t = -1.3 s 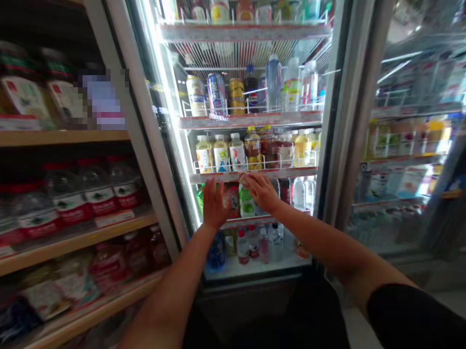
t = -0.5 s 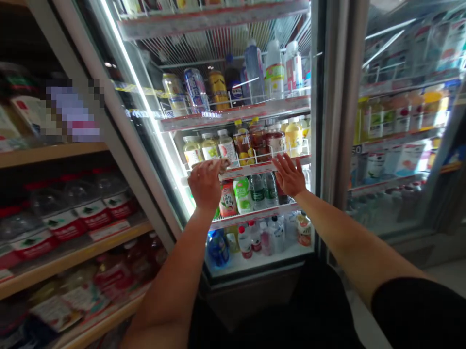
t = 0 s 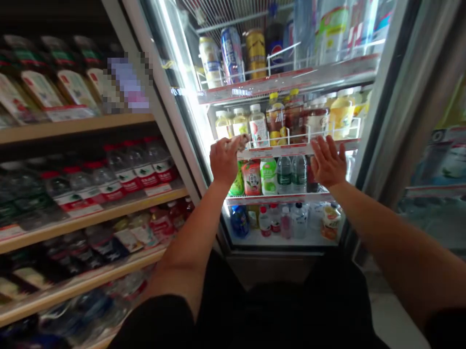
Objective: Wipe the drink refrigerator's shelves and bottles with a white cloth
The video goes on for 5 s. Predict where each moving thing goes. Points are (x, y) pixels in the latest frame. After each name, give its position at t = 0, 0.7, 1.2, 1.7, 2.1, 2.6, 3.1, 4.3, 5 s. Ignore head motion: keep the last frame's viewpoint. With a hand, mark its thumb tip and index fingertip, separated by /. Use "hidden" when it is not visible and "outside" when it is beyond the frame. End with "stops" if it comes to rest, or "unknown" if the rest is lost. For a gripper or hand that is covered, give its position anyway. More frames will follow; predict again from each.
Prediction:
white cloth: (240, 142) (240, 176) (242, 190) (246, 184) (272, 191) (284, 184) (288, 169) (340, 147) (285, 176)
left hand: (234, 151)/(240, 140) (234, 178)/(240, 171) (236, 193)/(242, 185) (243, 188)/(249, 181) (265, 193)/(277, 188) (276, 185)/(288, 182) (283, 171)/(291, 165) (239, 175)/(236, 161) (240, 176)/(237, 163)
right hand: (311, 158)/(310, 141) (311, 159)/(310, 141) (311, 158)/(309, 141) (312, 157)/(308, 141) (312, 157)/(309, 141) (312, 157)/(308, 142) (300, 169)/(296, 149) (343, 161)/(341, 145) (295, 178)/(280, 171)

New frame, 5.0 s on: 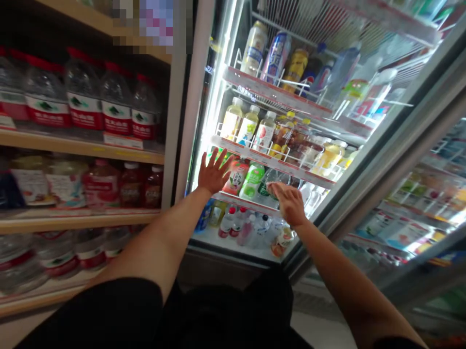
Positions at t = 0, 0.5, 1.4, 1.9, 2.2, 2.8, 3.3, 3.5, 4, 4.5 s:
white cloth: (273, 188) (266, 172) (255, 165) (270, 160) (266, 182) (313, 177) (301, 193) (276, 201) (261, 186) (255, 164)
right hand: (280, 193)/(271, 182) (271, 183)/(265, 169) (261, 177)/(252, 164) (275, 173)/(269, 160) (275, 189)/(266, 179) (314, 186)/(311, 174) (307, 202)/(302, 192) (283, 207)/(274, 201) (268, 193)/(261, 183) (261, 176)/(254, 164)

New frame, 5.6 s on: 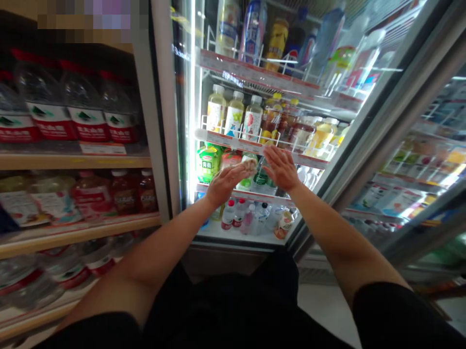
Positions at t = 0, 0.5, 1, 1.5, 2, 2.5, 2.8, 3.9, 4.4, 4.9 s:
white cloth: (249, 167) (216, 138) (202, 145) (191, 150) (183, 149) (195, 146) (202, 128) (266, 152) (285, 135) (295, 142)
left hand: (236, 180)/(250, 174) (217, 153)/(225, 144) (201, 161)/(209, 150) (191, 166)/(198, 155) (186, 164)/(190, 149) (197, 163)/(203, 148) (203, 150)/(209, 135) (225, 163)/(224, 148) (219, 164)/(219, 148) (219, 165)/(221, 148)
right hand: (264, 167)/(262, 152) (275, 166)/(275, 150) (275, 166)/(275, 150) (275, 166)/(275, 150) (275, 166)/(274, 150) (275, 166)/(275, 150) (276, 166)/(275, 150) (274, 157)/(264, 148) (289, 151)/(285, 133) (295, 156)/(297, 138)

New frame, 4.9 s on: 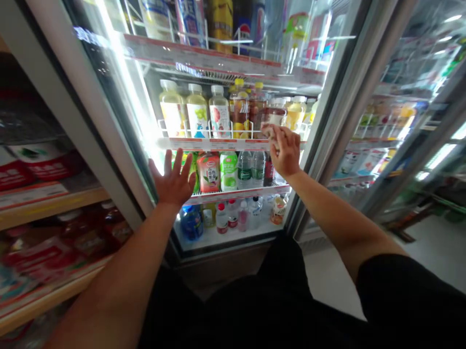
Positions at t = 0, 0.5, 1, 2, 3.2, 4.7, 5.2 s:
white cloth: (269, 131) (226, 149) (209, 158) (267, 142) (256, 156) (206, 162) (172, 117)
left hand: (195, 174)/(191, 155) (196, 173)/(193, 155) (195, 173)/(193, 156) (194, 173)/(193, 156) (193, 173)/(192, 156) (195, 170)/(207, 160) (177, 137)/(179, 121)
right hand: (273, 146)/(270, 126) (237, 160)/(228, 140) (223, 160)/(204, 149) (274, 155)/(265, 142) (265, 162)/(256, 154) (235, 143)/(229, 119) (252, 143)/(250, 122)

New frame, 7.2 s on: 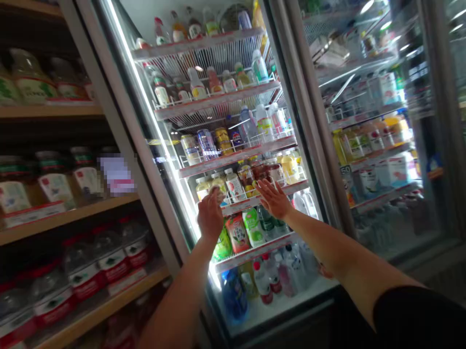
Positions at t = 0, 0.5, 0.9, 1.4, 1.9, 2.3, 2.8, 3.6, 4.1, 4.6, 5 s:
white cloth: (216, 194) (233, 195) (235, 181) (253, 192) (265, 211) (262, 207) (266, 203) (242, 199) (249, 209) (243, 209) (253, 216)
left hand: (214, 204)/(214, 189) (227, 202)/(234, 190) (231, 191)/(235, 178) (252, 202)/(257, 191) (258, 222)/(269, 213) (253, 215)/(266, 209) (267, 216)/(275, 206) (249, 212)/(248, 198) (249, 224)/(254, 209) (245, 223)/(251, 211) (251, 231)/(261, 219)
right hand: (261, 199)/(254, 187) (261, 198)/(255, 186) (274, 186)/(273, 171) (278, 188)/(278, 173) (280, 189)/(277, 174) stops

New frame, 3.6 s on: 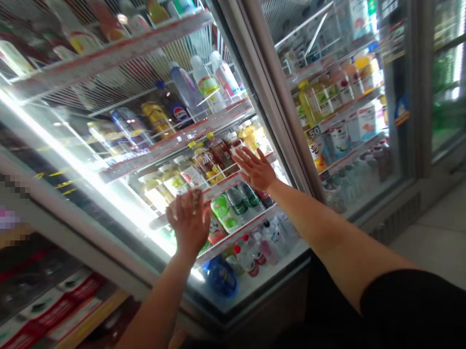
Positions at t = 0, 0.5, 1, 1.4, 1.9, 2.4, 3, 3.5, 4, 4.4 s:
white cloth: (192, 197) (206, 205) (199, 206) (212, 212) (180, 211) (193, 224) (216, 204) (200, 212) (200, 220) (205, 228)
left hand: (205, 209)/(200, 193) (210, 221)/(212, 204) (205, 221)/(209, 207) (214, 228)/(221, 214) (191, 226)/(188, 210) (209, 244)/(196, 226) (186, 258)/(177, 245) (187, 257)/(179, 244) (189, 249)/(182, 236) (190, 248)/(181, 235)
right hand: (240, 172)/(231, 156) (241, 172)/(232, 157) (241, 172)/(232, 157) (242, 173)/(233, 157) (243, 176)/(236, 157) (210, 247)/(192, 231) (222, 217)/(203, 213) (217, 226)/(195, 230) (213, 235)/(198, 234) (214, 237)/(201, 232)

